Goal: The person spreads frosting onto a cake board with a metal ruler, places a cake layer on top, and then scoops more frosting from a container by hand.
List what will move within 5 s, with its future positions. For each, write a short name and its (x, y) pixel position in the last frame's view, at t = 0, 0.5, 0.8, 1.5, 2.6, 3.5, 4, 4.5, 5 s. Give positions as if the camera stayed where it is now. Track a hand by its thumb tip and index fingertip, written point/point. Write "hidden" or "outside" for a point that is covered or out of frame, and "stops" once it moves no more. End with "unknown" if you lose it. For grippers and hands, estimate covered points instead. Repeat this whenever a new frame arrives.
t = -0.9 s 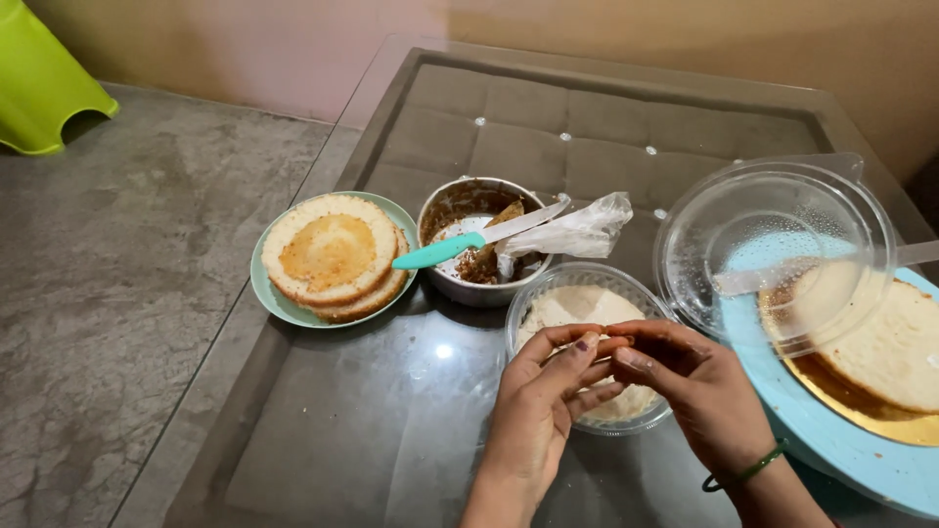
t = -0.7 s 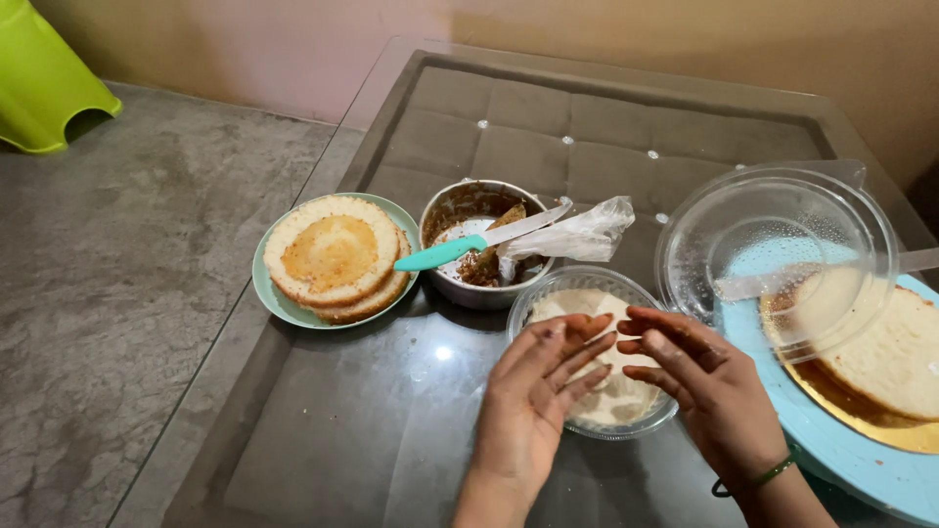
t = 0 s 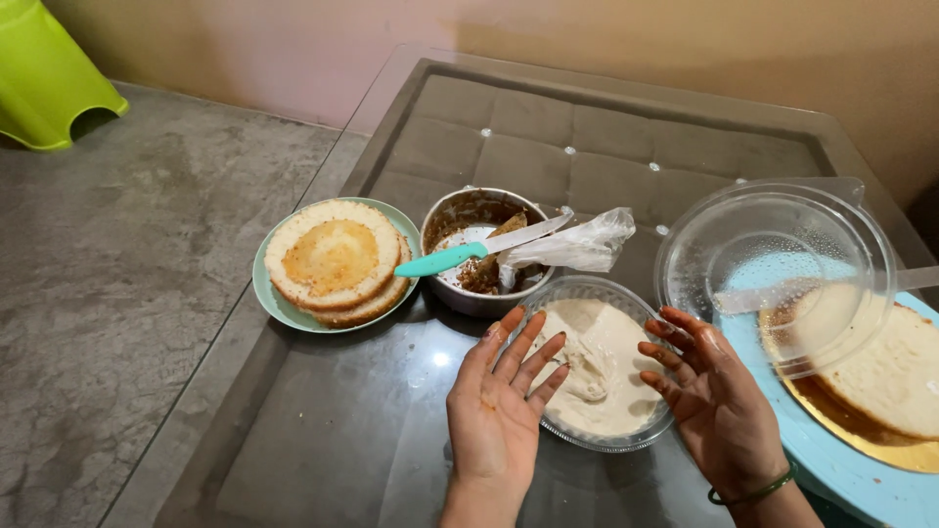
right hand: (710, 331)/(667, 316) (689, 341)/(657, 320) (686, 339)/(655, 320) (683, 341)/(655, 323) (679, 343)/(652, 324) stops

